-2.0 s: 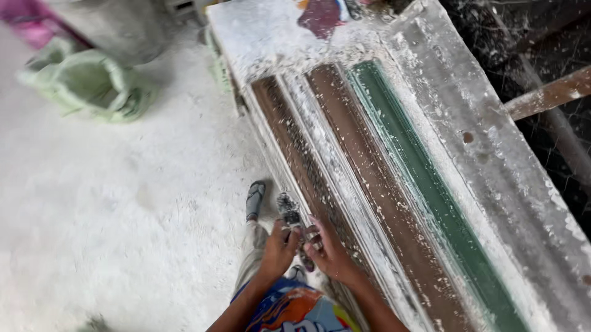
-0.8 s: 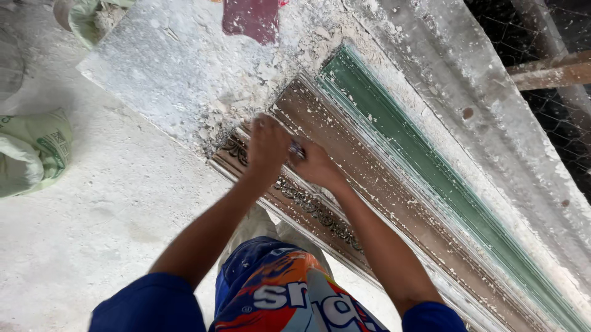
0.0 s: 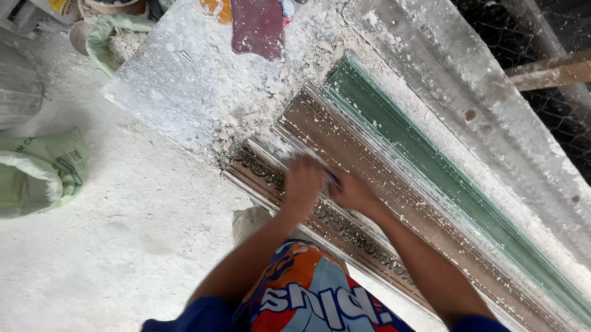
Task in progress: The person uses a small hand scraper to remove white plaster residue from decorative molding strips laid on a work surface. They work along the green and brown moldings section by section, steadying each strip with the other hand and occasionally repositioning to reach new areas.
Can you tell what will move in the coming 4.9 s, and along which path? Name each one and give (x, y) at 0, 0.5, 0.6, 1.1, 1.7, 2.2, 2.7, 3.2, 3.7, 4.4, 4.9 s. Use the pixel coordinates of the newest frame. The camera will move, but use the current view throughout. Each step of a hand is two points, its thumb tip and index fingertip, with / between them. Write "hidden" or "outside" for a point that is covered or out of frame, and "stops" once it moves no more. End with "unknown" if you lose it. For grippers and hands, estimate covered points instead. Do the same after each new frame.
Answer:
small metal hand scraper: (327, 175) (331, 183) (331, 184) (296, 143) (352, 185) (279, 140) (387, 235) (361, 210) (379, 211) (414, 249) (418, 263)
left hand: (312, 174)/(309, 167) (328, 202)/(317, 181) (328, 208)/(324, 198) (280, 147)/(281, 137) (348, 187)/(340, 183) (255, 131)/(281, 133) (382, 228)/(378, 227) (352, 207)/(354, 209) (377, 218)/(377, 208) (407, 246)/(420, 244) (411, 263)/(411, 260)
right hand: (331, 186)/(321, 165) (331, 202)/(337, 178) (321, 213)/(334, 189) (376, 240)/(393, 232) (391, 241)/(408, 244) (383, 245)/(398, 245) (392, 245)/(408, 244) (380, 244)/(386, 242) (428, 285)/(434, 281) (440, 288)/(446, 282) (432, 291)/(434, 288)

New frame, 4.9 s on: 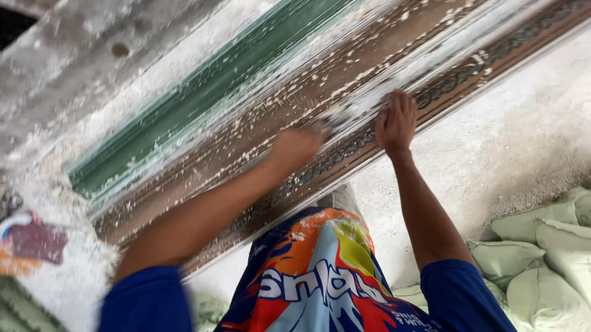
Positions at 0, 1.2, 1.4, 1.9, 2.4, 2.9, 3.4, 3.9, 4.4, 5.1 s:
small metal hand scraper: (325, 125) (332, 108) (293, 139) (422, 57) (447, 32) (484, 23) (421, 44) outside outside outside
left hand: (319, 136)/(319, 133) (308, 127)/(328, 103) (282, 157)/(295, 132) (406, 67)/(408, 53) (410, 61)/(439, 28) (462, 37)/(486, 13) (408, 58)/(428, 37) outside (471, 8)/(462, 12) outside
right hand: (386, 106)/(386, 97) (492, 38)/(484, 40) (497, 25)/(492, 16) (512, 21)/(508, 14) (509, 28)/(509, 22) (480, 42)/(490, 25) outside outside outside outside

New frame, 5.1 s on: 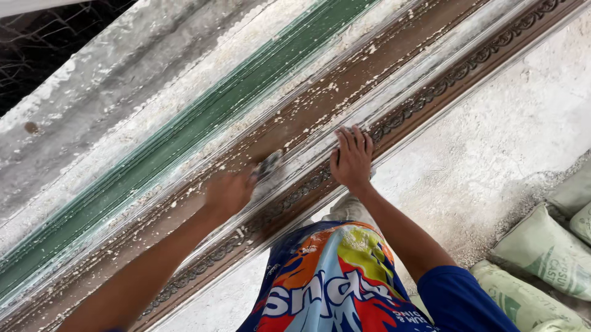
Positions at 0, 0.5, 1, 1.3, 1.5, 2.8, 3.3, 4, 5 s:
small metal hand scraper: (263, 169) (317, 123) (311, 145) (351, 119) (327, 134) (366, 101) (414, 67) (429, 54) (467, 22)
left hand: (257, 177)/(256, 165) (309, 138)/(313, 122) (294, 165)/(314, 146) (332, 139)/(348, 117) (310, 150)/(328, 128) (354, 117)/(360, 111) (390, 94)/(403, 71) (402, 78)/(417, 59) (458, 42)/(464, 32)
right hand: (337, 149)/(339, 131) (390, 106)/(391, 89) (417, 81)/(415, 66) (426, 82)/(425, 62) (430, 83)/(436, 60) (475, 33)/(477, 15) (486, 25)/(486, 1) (487, 21)/outside outside

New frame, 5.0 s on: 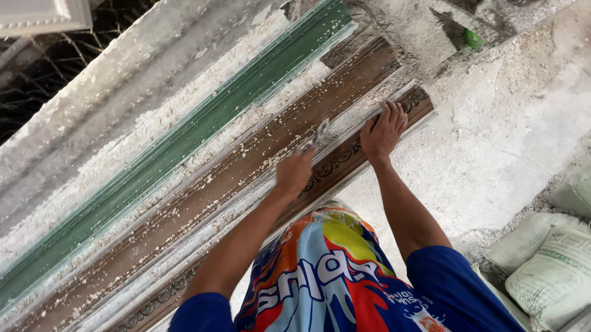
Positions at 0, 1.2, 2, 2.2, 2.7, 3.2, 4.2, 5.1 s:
small metal hand scraper: (314, 139) (294, 19) (277, 34) (265, 45) (283, 27) (228, 121) outside outside
left hand: (306, 158)/(314, 146) (284, 41)/(293, 18) (264, 53)/(272, 42) (249, 59)/(264, 47) (282, 32)/(286, 39) (236, 139)/(218, 123) outside outside
right hand: (372, 111)/(382, 91) (365, 112)/(364, 91) (367, 124)/(364, 110) (367, 122)/(363, 108) (367, 117)/(364, 101) (363, 111)/(360, 97) outside outside

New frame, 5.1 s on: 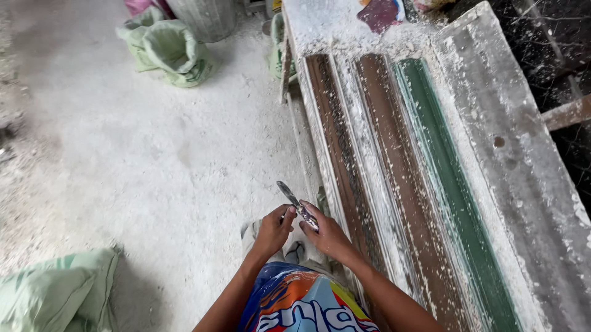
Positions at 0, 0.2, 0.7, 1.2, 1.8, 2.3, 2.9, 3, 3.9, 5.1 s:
small metal hand scraper: (297, 205) (322, 172) (336, 132) (326, 108) (326, 102) (330, 109) (352, 138) (358, 150) (342, 98) (336, 87)
left hand: (294, 210)/(293, 213) (307, 184)/(306, 183) (327, 128)/(339, 118) (321, 109)/(324, 104) (317, 108)/(321, 100) (324, 107)/(325, 104) (312, 114)/(317, 97) (313, 116)/(319, 97) (313, 113)/(319, 95) (331, 84)/(338, 86)
right hand: (302, 227)/(304, 204) (321, 187)/(327, 171) (337, 145)/(346, 140) (325, 112)/(331, 113) (324, 102)/(330, 100) (329, 112)/(333, 111) (350, 137)/(347, 146) (359, 148)/(353, 154) (343, 102)/(339, 110) (330, 214)/(325, 212)

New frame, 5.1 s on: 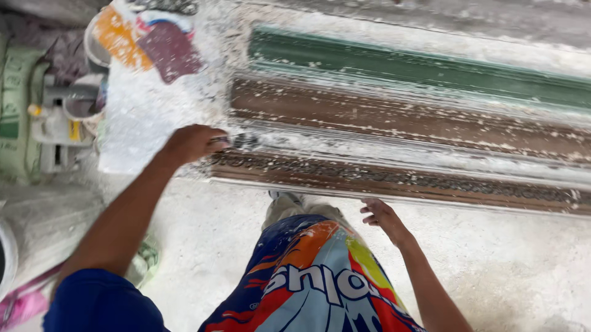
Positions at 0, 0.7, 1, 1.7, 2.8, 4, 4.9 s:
small metal hand scraper: (233, 141) (312, 153) (244, 158) (291, 153) (317, 159) (460, 169) (514, 174)
left hand: (231, 148)/(230, 136) (301, 160)/(313, 148) (226, 163)/(247, 152) (285, 158)/(286, 154) (314, 161)/(307, 155) (451, 171)/(441, 165) (497, 172)/(501, 173)
right hand: (369, 199)/(359, 197) (401, 186)/(411, 191) (404, 189)/(415, 196) (396, 184)/(442, 195) (387, 190)/(428, 202) (494, 200)/(537, 215) (499, 200)/(537, 215)

